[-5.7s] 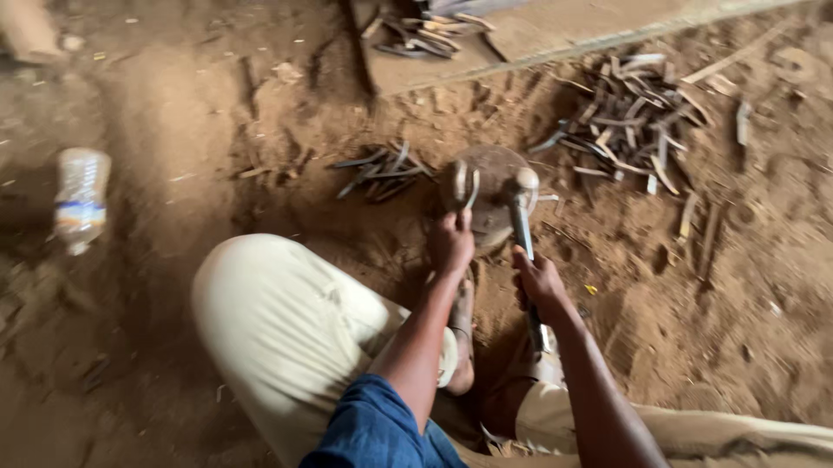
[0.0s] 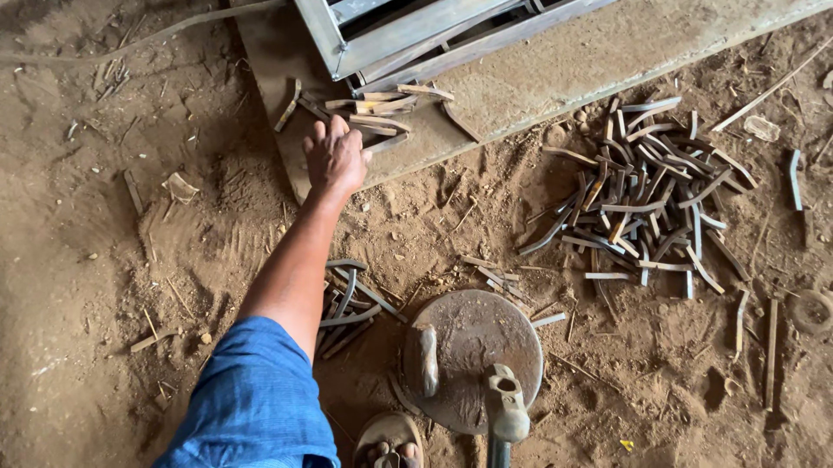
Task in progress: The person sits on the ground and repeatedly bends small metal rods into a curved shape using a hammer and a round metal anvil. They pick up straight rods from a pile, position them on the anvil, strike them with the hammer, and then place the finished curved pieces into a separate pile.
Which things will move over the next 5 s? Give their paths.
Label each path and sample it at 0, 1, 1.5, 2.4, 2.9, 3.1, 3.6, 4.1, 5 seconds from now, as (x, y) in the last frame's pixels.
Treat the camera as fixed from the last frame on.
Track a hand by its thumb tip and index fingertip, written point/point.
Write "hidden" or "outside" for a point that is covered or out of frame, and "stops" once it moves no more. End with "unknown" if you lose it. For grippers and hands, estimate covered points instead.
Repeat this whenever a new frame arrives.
metal hammer: (504, 423) (493, 396) (509, 397) (513, 397) (499, 406) (560, 389) (552, 384) (512, 375) (509, 391)
short grey metal rod: hidden (426, 324) (428, 314) (439, 319) (441, 317) (439, 318) (443, 318) (439, 322) (440, 315)
left hand: (363, 154)/(353, 153) (409, 315)/(400, 317) (397, 286)/(396, 317) (427, 307)/(414, 313) (427, 303)/(410, 298) (426, 303)/(407, 298) (428, 306)/(406, 309) (429, 306)/(405, 291) (426, 301)/(414, 317)
right hand: (475, 426)/(475, 425) (478, 422)/(473, 436) (500, 423)/(490, 430) (508, 425)/(500, 430) (507, 423)/(504, 431) (547, 431)/(540, 437) (532, 431)/(527, 435) (505, 413)/(500, 423) (504, 422)/(499, 430)

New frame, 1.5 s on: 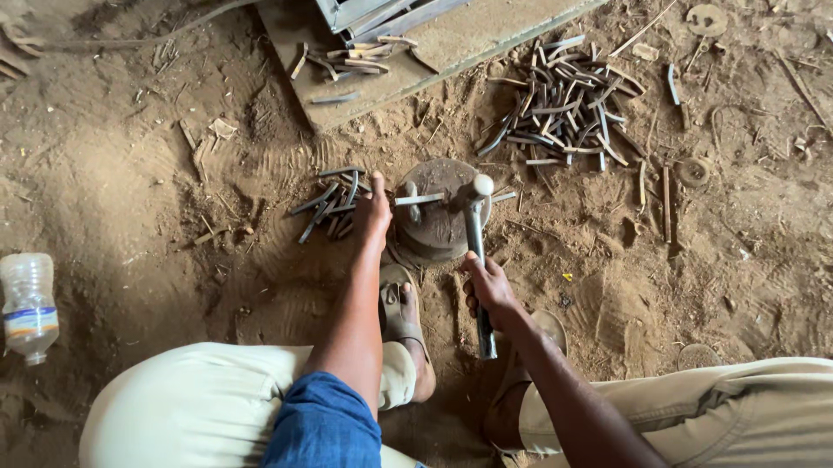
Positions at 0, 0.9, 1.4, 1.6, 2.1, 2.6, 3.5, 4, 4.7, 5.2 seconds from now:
metal hammer: (475, 241) (474, 227) (463, 227) (498, 198) (497, 207) (476, 228) (473, 234) (555, 190) (474, 224) (482, 230)
left hand: (388, 175)/(391, 209) (412, 190)/(403, 201) (412, 190)/(400, 194) (411, 188)/(398, 193) (412, 188)/(397, 199) (413, 185)/(395, 183) (410, 187)/(403, 204) (414, 185)/(404, 205) (417, 183)/(406, 206) (408, 184)/(408, 204)
right hand: (469, 256)/(465, 271) (471, 244)/(468, 257) (468, 234)/(469, 248) (491, 224)/(490, 238) (487, 240)/(485, 250) (472, 251)/(472, 269) (471, 251)/(471, 270) (506, 225)/(492, 233) (479, 240)/(481, 255) (480, 248)/(483, 271)

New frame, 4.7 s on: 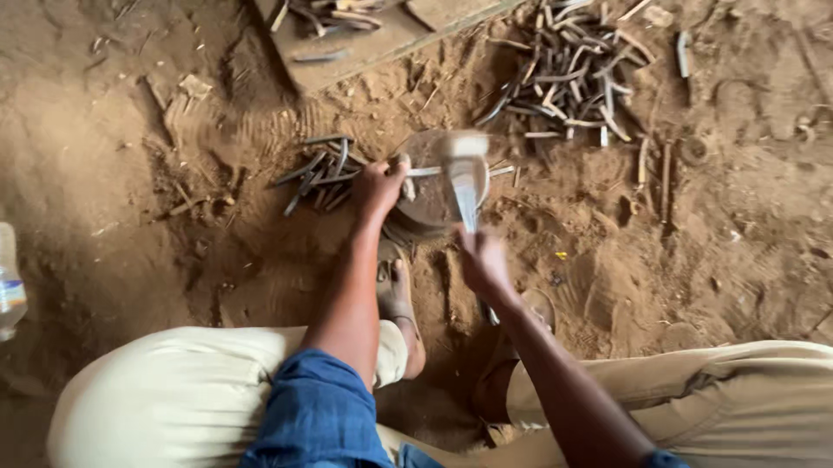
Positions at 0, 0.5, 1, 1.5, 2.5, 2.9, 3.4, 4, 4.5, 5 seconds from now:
metal hammer: (467, 202) (475, 207) (474, 208) (600, 178) (469, 201) (488, 187) (466, 214) (469, 206) (471, 205) (525, 173)
short grey metal rod: (418, 173) (410, 170) (415, 171) (419, 172) (417, 171) (420, 174) (417, 177) (432, 212) (434, 205) (439, 203)
left hand: (409, 156)/(397, 179) (399, 156)/(399, 177) (405, 158)/(393, 179) (405, 157)/(396, 179) (405, 156)/(401, 182) (408, 154)/(394, 174) (408, 161)/(399, 186) (414, 208)/(439, 240) (435, 212)/(441, 236) (442, 213)/(446, 237)
right hand: (472, 218)/(474, 233) (472, 226)/(474, 249) (472, 227)/(472, 248) (515, 207)/(495, 208) (473, 222)/(469, 245) (474, 206)/(468, 214) (466, 232)/(471, 250) (468, 226)/(469, 247) (468, 225)/(473, 230) (487, 210)/(486, 205)

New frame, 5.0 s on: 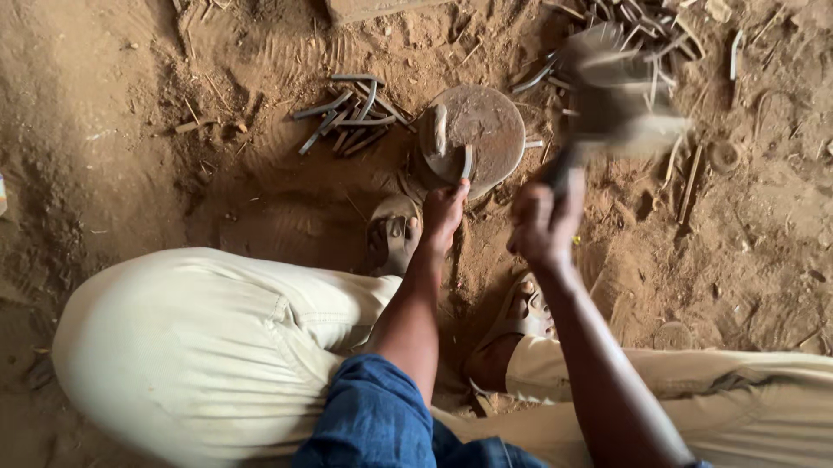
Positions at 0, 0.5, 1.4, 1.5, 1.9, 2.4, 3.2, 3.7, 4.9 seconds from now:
metal hammer: (579, 143) (541, 131) (507, 176) (520, 171) (563, 157) (532, 165) (565, 125) (656, 140) (487, 184)
short grey metal rod: (466, 166) (465, 165) (464, 168) (464, 169) (466, 173) (463, 168) (448, 140) (446, 131) (355, 78)
left hand: (467, 177)/(466, 202) (468, 173)/(464, 199) (454, 170)/(448, 178) (456, 172)/(448, 184) (464, 182)/(450, 186) (462, 178)/(456, 193) (436, 121)/(427, 150) (436, 114)/(422, 136) (348, 79)/(324, 77)
right hand: (531, 176)/(528, 172) (520, 180)/(520, 183) (504, 196)/(500, 211) (515, 189)/(505, 201) (531, 187)/(527, 190) (524, 191)/(523, 207) (543, 161)/(536, 174) (559, 163)/(540, 169) (477, 201)/(482, 215)

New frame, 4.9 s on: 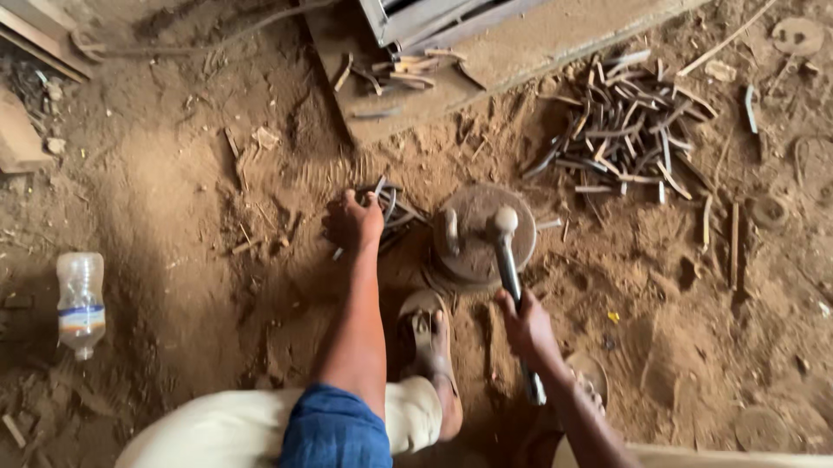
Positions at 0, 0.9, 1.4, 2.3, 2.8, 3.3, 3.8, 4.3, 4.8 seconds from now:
metal hammer: (510, 273) (505, 322) (497, 270) (522, 268) (531, 244) (500, 268) (558, 256) (508, 271) (525, 246)
short blue-grey metal rod: (377, 114) (378, 125) (453, 206) (465, 229) (461, 227) (456, 228) (464, 232) stops
left hand: (372, 194)/(352, 194) (361, 136)/(359, 134) (435, 205)/(431, 201) (450, 218)/(437, 233) (442, 217)/(433, 233) (445, 218)/(438, 235) (447, 218)/(433, 227) (451, 216)/(432, 222) (449, 219)/(442, 232)
right hand: (501, 292)/(510, 303) (497, 340)/(509, 343) (491, 291)/(497, 292) (520, 282)/(511, 299) (524, 277)/(521, 285) (515, 283)/(511, 283) (518, 283)/(522, 286) (506, 293)/(511, 302) (518, 275)/(518, 278)

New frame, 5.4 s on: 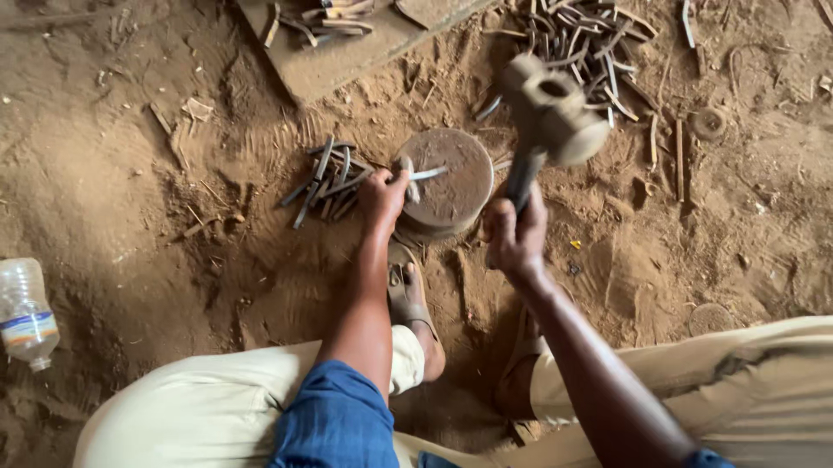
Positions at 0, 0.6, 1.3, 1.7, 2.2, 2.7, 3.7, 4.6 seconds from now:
metal hammer: (528, 162) (494, 172) (477, 201) (475, 203) (474, 204) (476, 205) (475, 238) (477, 273)
short blue-grey metal rod: (423, 174) (423, 175) (407, 171) (408, 172) (410, 153) (354, 179) hidden hidden
left hand: (407, 169)/(395, 184) (404, 167)/(390, 182) (389, 169)/(388, 193) (390, 172)/(387, 194) (392, 168)/(394, 179) (342, 175)/(345, 184) (323, 98)/(303, 91) (317, 58)/(299, 53)
right hand: (498, 203)/(495, 199) (481, 213)/(481, 218) (474, 222)/(477, 234) (472, 223)/(477, 236) (472, 222)/(477, 235) (470, 222)/(476, 229) (469, 256)/(479, 260) (467, 285)/(479, 287)

